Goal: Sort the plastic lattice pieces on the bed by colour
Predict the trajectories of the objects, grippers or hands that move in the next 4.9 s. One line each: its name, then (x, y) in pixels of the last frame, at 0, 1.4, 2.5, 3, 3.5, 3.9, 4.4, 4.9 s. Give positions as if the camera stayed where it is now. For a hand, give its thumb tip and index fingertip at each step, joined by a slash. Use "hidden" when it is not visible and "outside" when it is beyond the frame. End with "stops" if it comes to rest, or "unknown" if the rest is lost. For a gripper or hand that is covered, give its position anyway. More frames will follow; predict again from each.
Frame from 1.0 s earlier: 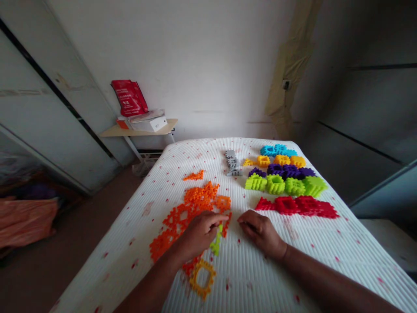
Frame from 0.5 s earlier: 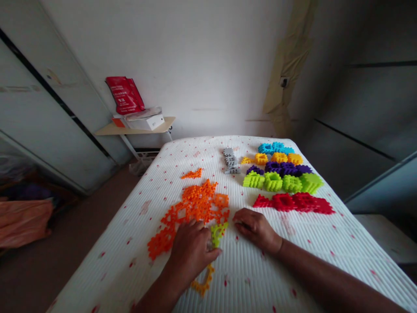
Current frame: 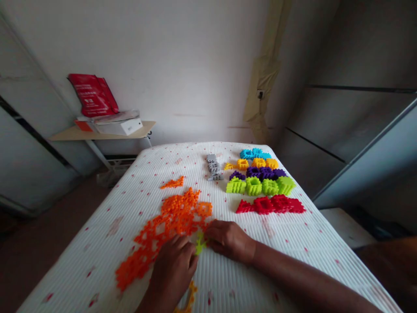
green triangular lattice piece: (200, 241) (235, 184) hidden hidden hidden hidden hidden hidden
yellow square lattice frame: (188, 298) (188, 298) (188, 298) (188, 298) (197, 302) (195, 286) (204, 221) (204, 223)
left hand: (190, 253)/(192, 260) (183, 243)/(185, 234) outside/(179, 309) unknown
right hand: (209, 243)/(207, 243) (242, 182)/(238, 180) (220, 254)/(218, 253) (219, 249)/(220, 252) (220, 247)/(219, 249) (221, 242)/(219, 244) (211, 233)/(207, 214) (211, 228)/(205, 209)

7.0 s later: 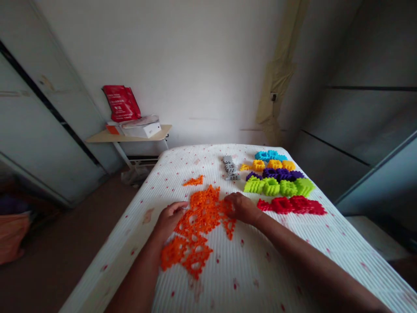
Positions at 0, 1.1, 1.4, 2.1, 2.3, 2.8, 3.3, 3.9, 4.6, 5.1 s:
orange square lattice frame: (225, 207) (242, 241) (239, 239) (236, 238) (236, 237) (236, 234) stops
left hand: (184, 210)/(186, 205) (178, 196)/(179, 193) (178, 201)/(181, 196) (196, 203)/(197, 193) (188, 206)/(189, 191) (208, 215)/(211, 204) (191, 211)/(197, 205) (188, 219)/(198, 209) (188, 214)/(191, 201) (186, 212)/(189, 198)
right hand: (229, 214)/(225, 203) (246, 250)/(241, 233) (243, 248)/(241, 233) (240, 247)/(238, 232) (241, 246)/(238, 232) (240, 242)/(238, 229) (239, 244)/(238, 228) (235, 236)/(234, 223) (212, 200)/(215, 196) (225, 216)/(222, 206)

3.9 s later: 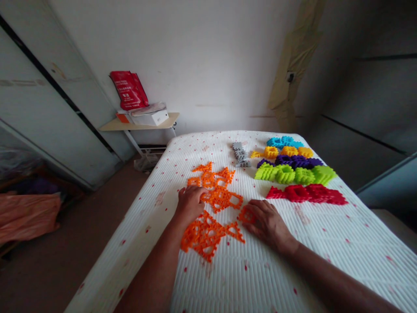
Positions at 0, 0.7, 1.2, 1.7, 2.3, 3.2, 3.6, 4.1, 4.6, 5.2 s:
orange square lattice piece: hidden hidden hidden hidden hidden hidden hidden (275, 211) (284, 222) (302, 228)
left hand: (199, 202)/(208, 194) (199, 198)/(201, 186) (197, 196)/(199, 183) (199, 197)/(202, 183) (191, 192)/(195, 184) (183, 186)/(186, 181) (192, 181)/(197, 172) (187, 180)/(188, 174) (181, 189)/(180, 183) (180, 192)/(179, 187)
right hand: (246, 221)/(245, 209) (222, 186)/(225, 182) (236, 202)/(233, 192) (259, 218)/(254, 213) (243, 213)/(237, 204) (220, 217)/(224, 209) (224, 212)/(224, 211) (282, 208)/(276, 207) (295, 217)/(289, 216) (308, 237)/(306, 221)

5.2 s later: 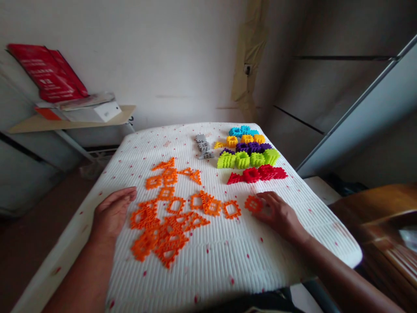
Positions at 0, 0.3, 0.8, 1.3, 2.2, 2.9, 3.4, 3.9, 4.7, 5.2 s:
orange square lattice piece: (253, 204) (255, 200) (253, 199) (252, 197) (255, 200) (215, 186) (203, 175) stops
left hand: (131, 196)/(131, 190) (132, 198)/(131, 191) (132, 196)/(132, 191) (132, 196)/(132, 192) (224, 213)/(229, 206) (201, 193)/(206, 181) (187, 203)/(191, 195) (183, 206)/(190, 196) (125, 192)/(134, 186) (124, 197)/(129, 192)
right hand: (257, 210)/(256, 198) (261, 207)/(256, 198) (260, 206)/(253, 195) (259, 206)/(254, 195) (261, 208)/(255, 198) (220, 194)/(215, 185) (208, 181)/(201, 173) (207, 179)/(203, 176) (191, 173)/(188, 170) (167, 179)/(168, 171)

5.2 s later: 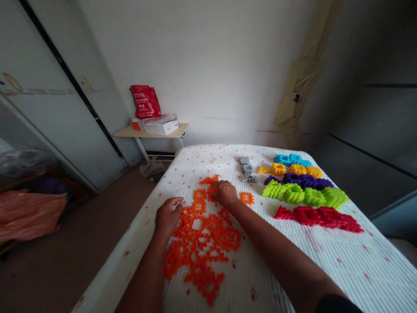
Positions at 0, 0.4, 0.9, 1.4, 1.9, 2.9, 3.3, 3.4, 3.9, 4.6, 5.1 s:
orange square lattice piece: (213, 191) (248, 180) (248, 198) (249, 198) (249, 198) hidden hidden hidden hidden hidden hidden
orange square lattice frame: (200, 195) (200, 195) (200, 195) (200, 194) (198, 192) (239, 195) (248, 196) (248, 197) (247, 197) hidden hidden
orange square lattice frame: hidden (214, 195) (214, 195) (214, 195) (214, 195) (214, 195) (216, 197) (217, 197) (216, 197) (221, 197) (240, 195)
left hand: (180, 203)/(183, 199) (182, 204)/(185, 201) (182, 204)/(184, 201) (197, 201)/(198, 192) (197, 199)/(196, 192) (221, 200)/(216, 185) (212, 203)/(217, 194) (213, 204)/(218, 194) (211, 204)/(214, 199) (219, 203)/(218, 198) (227, 207)/(225, 198)
right hand: (213, 195)/(215, 187) (249, 188)/(247, 176) (251, 202)/(246, 194) (250, 199)/(246, 189) (258, 190)/(254, 183) (247, 203)/(238, 190) (257, 200)/(248, 189) (256, 201)/(247, 191) (253, 202)/(246, 191) (243, 201)/(237, 187) (245, 203)/(237, 188)

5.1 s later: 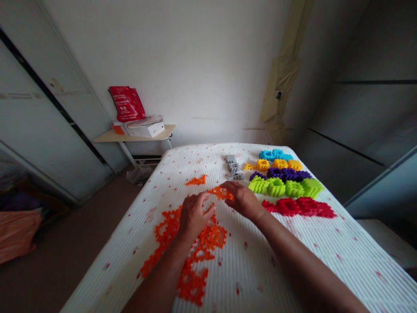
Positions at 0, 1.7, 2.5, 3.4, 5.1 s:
orange square lattice frame: (225, 194) (234, 194) stops
orange triangular lattice piece: hidden (217, 194) (221, 218) (232, 214) (232, 213)
left hand: (211, 206)/(210, 198) (212, 199)/(214, 198) (220, 225)/(222, 211) (210, 219)/(210, 210) (208, 218)/(215, 214)
right hand: (229, 201)/(221, 187) (240, 183)/(237, 177) (234, 221)/(221, 216) (244, 215)/(239, 217) (241, 212)/(238, 216)

